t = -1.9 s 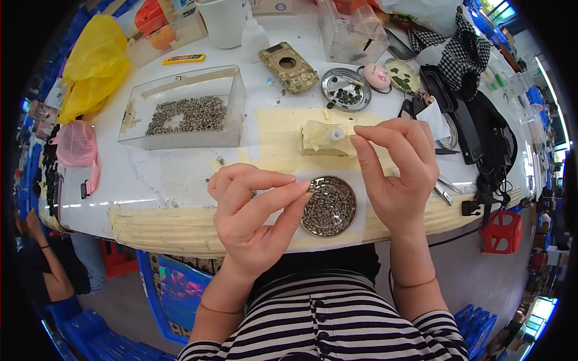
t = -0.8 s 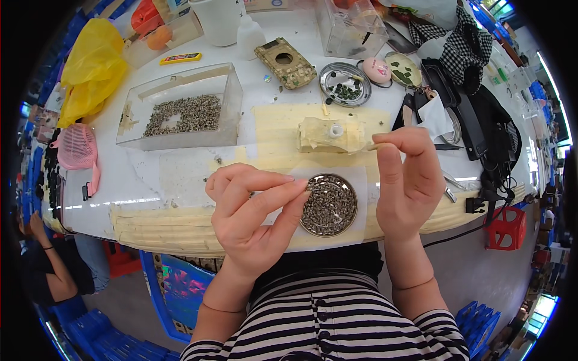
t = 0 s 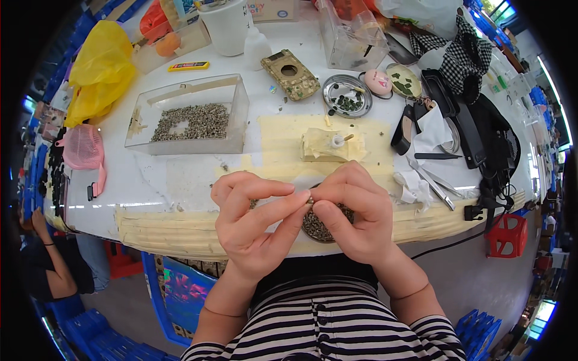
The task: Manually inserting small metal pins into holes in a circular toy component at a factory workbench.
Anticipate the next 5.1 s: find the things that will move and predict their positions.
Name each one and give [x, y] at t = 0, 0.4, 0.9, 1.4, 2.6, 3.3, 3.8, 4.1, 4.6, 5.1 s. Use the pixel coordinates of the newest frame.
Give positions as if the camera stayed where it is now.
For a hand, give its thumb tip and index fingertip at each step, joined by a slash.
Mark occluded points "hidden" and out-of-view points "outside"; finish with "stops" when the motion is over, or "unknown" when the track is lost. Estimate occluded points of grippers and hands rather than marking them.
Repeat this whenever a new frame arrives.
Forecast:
tiny olive-grey toy part: [311, 199] [317, 203] [321, 208] [313, 204] [322, 210] [317, 204] [321, 207] [317, 204] [321, 209] [312, 198]
left hand: [302, 207]/[306, 195] [304, 208]/[309, 196] [310, 215]/[317, 202] [306, 209]/[310, 197] [311, 218]/[318, 205] [307, 214]/[314, 201] [310, 215]/[316, 202] [308, 214]/[312, 201] [312, 217]/[314, 204] [305, 204]/[306, 194]
right hand: [309, 209]/[309, 197] [314, 208]/[324, 197] [314, 214]/[317, 208] [313, 212]/[322, 202] [314, 214]/[318, 208] [312, 214]/[322, 202] [316, 214]/[325, 204] [314, 211]/[323, 201] [317, 206]/[319, 206] [321, 207]/[324, 196]

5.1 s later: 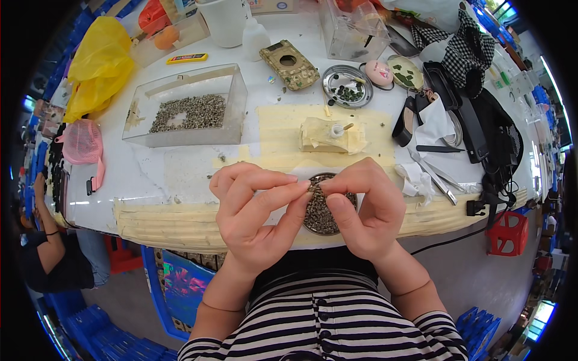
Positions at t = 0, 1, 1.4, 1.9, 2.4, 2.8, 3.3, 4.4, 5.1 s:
tiny olive-grey toy part: [311, 189] [315, 195] [322, 203] [315, 195] [323, 204] [317, 198] [319, 205] [317, 200] [318, 196]
left hand: [303, 195]/[305, 185] [307, 204]/[311, 190] [311, 211]/[318, 196] [305, 205]/[311, 191] [309, 213]/[319, 198] [307, 206]/[314, 193] [311, 211]/[318, 196] [307, 207]/[313, 192] [307, 202]/[311, 190]
right hand: [320, 198]/[323, 187] [314, 200]/[319, 192] [309, 209]/[309, 198] [315, 204]/[327, 196] [311, 209]/[319, 202] [315, 204]/[326, 197] [310, 208]/[316, 201] [314, 203]/[318, 195] [313, 202]/[315, 190]

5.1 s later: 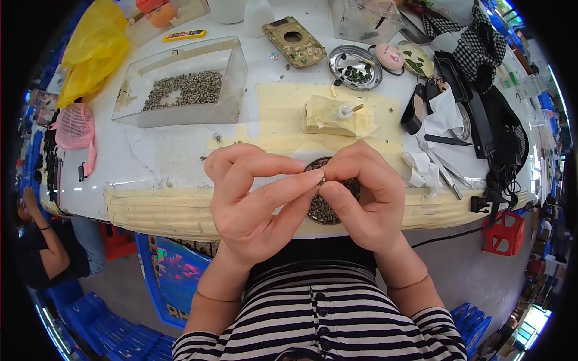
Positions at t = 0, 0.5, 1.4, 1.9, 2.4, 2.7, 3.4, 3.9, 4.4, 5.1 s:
thin glue applicator with tan handle: [357, 108] [357, 108] [358, 104] [365, 156] [358, 156] [362, 155] [343, 102] stops
tiny olive-grey toy part: [322, 181] [317, 176] [313, 172] [312, 171] [312, 170] [311, 170] [313, 181] [319, 179] [311, 178] [310, 178]
left hand: [309, 188]/[314, 175] [308, 184]/[311, 170] [302, 181]/[307, 169] [302, 179]/[307, 166] [301, 177]/[305, 166] [302, 176]/[304, 166] [304, 187]/[309, 176] [303, 191]/[313, 174] [301, 185]/[303, 173] [301, 186]/[303, 175]
right hand: [316, 188]/[318, 175] [324, 183]/[324, 171] [361, 111]/[369, 102] [361, 151]/[370, 149] [355, 148]/[367, 151] [360, 145]/[369, 151] [344, 153]/[353, 139] [312, 182]/[328, 175] stops

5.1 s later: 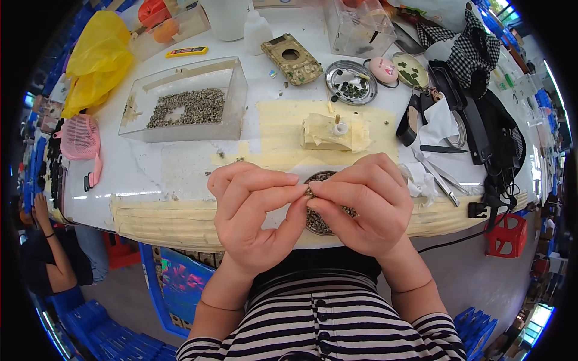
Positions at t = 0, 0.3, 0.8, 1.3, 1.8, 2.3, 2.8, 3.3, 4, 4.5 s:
right hand: [312, 200]/[321, 189] [309, 203]/[321, 194] [312, 201]/[319, 189] [310, 195]/[325, 191] [314, 192]/[319, 185] [324, 192]/[330, 187] [315, 192]/[318, 186] [317, 197]/[320, 186] [311, 199]/[323, 190] [312, 193]/[319, 184]

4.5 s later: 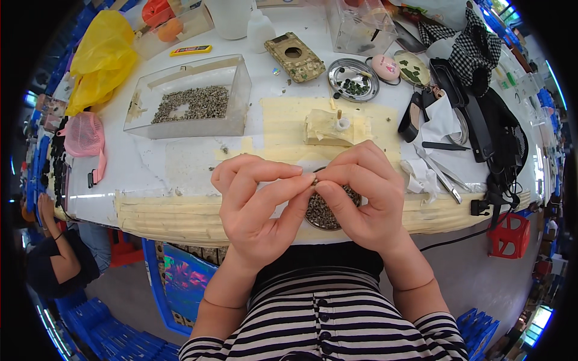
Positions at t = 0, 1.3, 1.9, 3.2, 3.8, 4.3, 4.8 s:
tiny olive-grey toy part: [315, 182] [317, 183] [313, 183] [304, 175] stops
left hand: [307, 189]/[309, 178] [306, 192]/[310, 181] [305, 190]/[307, 181] [298, 180]/[297, 175] stops
right hand: [314, 188]/[321, 179] [312, 194]/[324, 183] [317, 189]/[322, 177] outside/[347, 360] outside outside/[339, 360] outside/[345, 348]

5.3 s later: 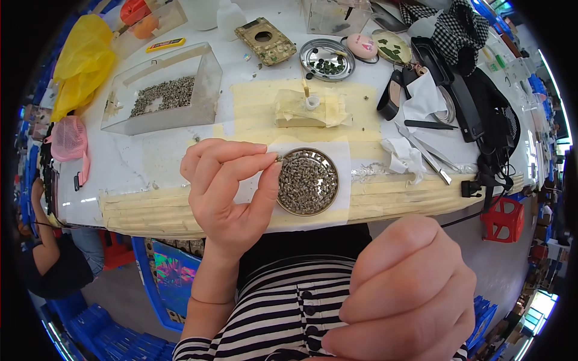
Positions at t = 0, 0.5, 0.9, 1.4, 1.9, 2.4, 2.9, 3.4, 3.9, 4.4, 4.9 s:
tiny olive-grey toy part: [279, 159] [293, 168] [284, 165] [300, 169] [296, 163] [292, 163] [294, 162] [293, 162] [294, 163] [292, 160] [290, 161]
left hand: [272, 165]/[270, 159] [285, 174]/[285, 166] [278, 170]/[277, 160] [286, 177]/[290, 164] [283, 171]/[284, 163] stops
right hand: outside/[312, 345] [296, 177]/[303, 165] [293, 182]/[294, 167] [294, 179]/[299, 167] [308, 172]/[308, 157] [302, 175]/[300, 156] unknown

